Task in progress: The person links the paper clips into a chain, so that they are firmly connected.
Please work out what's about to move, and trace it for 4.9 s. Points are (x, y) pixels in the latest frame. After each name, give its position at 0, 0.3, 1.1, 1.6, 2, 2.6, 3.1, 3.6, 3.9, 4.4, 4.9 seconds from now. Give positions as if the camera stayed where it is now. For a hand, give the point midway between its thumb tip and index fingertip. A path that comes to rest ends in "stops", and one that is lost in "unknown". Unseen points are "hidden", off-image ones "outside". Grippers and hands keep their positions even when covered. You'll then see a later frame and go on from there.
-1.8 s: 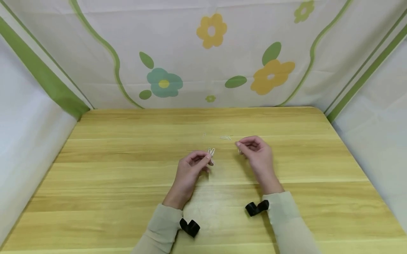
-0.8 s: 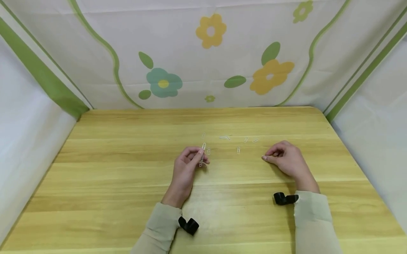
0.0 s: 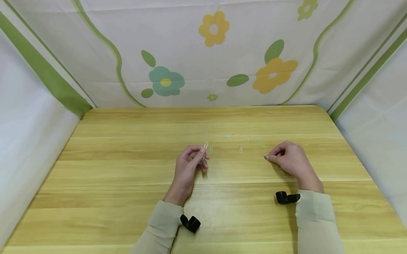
white paper clip chain: (204, 155) (204, 154) (206, 154) (210, 153) (210, 153) (210, 153) (211, 153) (211, 152) (212, 152) (212, 152) (215, 155)
white paper clip: (265, 157) (265, 157) (244, 148) (222, 150) (222, 150) (221, 150) (223, 149) (225, 149) (224, 148) (225, 150) (220, 151)
left hand: (205, 150) (205, 151) (207, 152) (210, 153) (211, 153) (211, 153) (211, 153) (212, 154) (212, 154) (212, 154) (215, 157)
right hand: (269, 158) (269, 158) (246, 146) (224, 151) (221, 152) (222, 149) (226, 147) (227, 145) (227, 145) (227, 147) (222, 149)

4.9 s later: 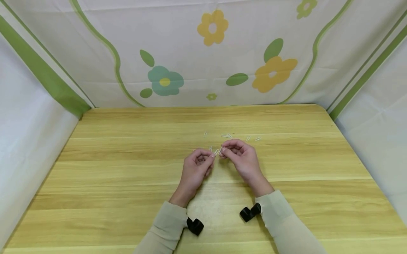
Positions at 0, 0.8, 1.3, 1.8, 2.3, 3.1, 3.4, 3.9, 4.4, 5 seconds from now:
white paper clip chain: (215, 155) (213, 155) (213, 155) (214, 157) (217, 160) (205, 163) (196, 160) (192, 157) (197, 159) (203, 161)
white paper clip: (219, 150) (216, 152) (216, 151) (218, 152) (221, 152) (208, 148) (198, 144) (192, 142) (199, 144) (205, 147)
white paper clip: (211, 149) (211, 149) (211, 149) (211, 149) (211, 149) (211, 149) (211, 149) (209, 150) (210, 152) (220, 145)
left hand: (215, 157) (213, 157) (213, 156) (214, 157) (217, 159) (208, 152) (198, 147) (193, 146) (199, 148) (206, 151)
right hand: (222, 149) (217, 152) (218, 153) (222, 151) (227, 149) (222, 150) (217, 152) (210, 149) (211, 153) (224, 143)

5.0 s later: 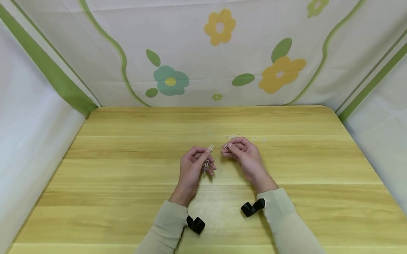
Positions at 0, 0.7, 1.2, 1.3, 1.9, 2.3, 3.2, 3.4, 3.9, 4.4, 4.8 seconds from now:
white paper clip chain: (207, 162) (208, 162) (209, 162) (209, 163) (212, 165) (212, 164) (208, 163) (208, 163) (210, 153) (218, 159) (195, 156)
white paper clip: (225, 146) (226, 145) (224, 146) (225, 146) (221, 147) (221, 147) (217, 147) (218, 148) (215, 150) (220, 152) (193, 142)
left hand: (211, 152) (212, 152) (213, 152) (213, 152) (217, 155) (216, 155) (213, 153) (213, 153) (213, 152) (218, 155) (191, 144)
right hand: (229, 144) (226, 146) (225, 146) (225, 146) (222, 147) (222, 147) (219, 148) (220, 149) (219, 152) (221, 150) (216, 151)

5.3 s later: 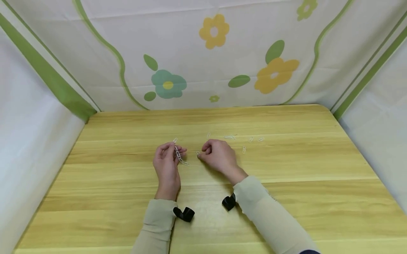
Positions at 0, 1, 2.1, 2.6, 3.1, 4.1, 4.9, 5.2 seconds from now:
white paper clip chain: (179, 155) (218, 160) (209, 162) (209, 162) (209, 161) (210, 163) stops
white paper clip: (175, 142) (219, 147) (211, 146) (212, 147) (213, 147) stops
white paper clip: (198, 153) (234, 142) (224, 145) (225, 145) (224, 145) (224, 146) (220, 147) (218, 148)
left hand: (172, 143) (216, 149) (209, 148) (210, 148) (210, 149) (212, 149) stops
right hand: (199, 154) (234, 142) (225, 145) (225, 145) (226, 143) (225, 145) (222, 147) (220, 149)

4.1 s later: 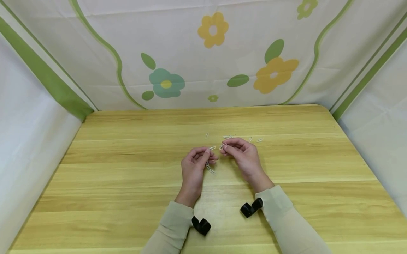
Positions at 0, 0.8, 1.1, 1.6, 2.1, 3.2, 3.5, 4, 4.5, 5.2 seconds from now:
white paper clip chain: (208, 164) (209, 164) (209, 164) (209, 164) (208, 165) (221, 150) (223, 159) (214, 160) (209, 160) (221, 154)
white paper clip: (223, 147) (218, 147) (216, 148) (216, 150) (216, 150) (228, 144) (221, 150) (213, 146) (209, 145) (220, 142)
left hand: (210, 150) (212, 151) (212, 151) (212, 151) (210, 149) (216, 152) (221, 153) (212, 151) (208, 148) (218, 146)
right hand: (224, 145) (220, 148) (218, 149) (217, 151) (217, 152) (228, 144) (222, 149) (242, 141) (242, 149) (242, 150)

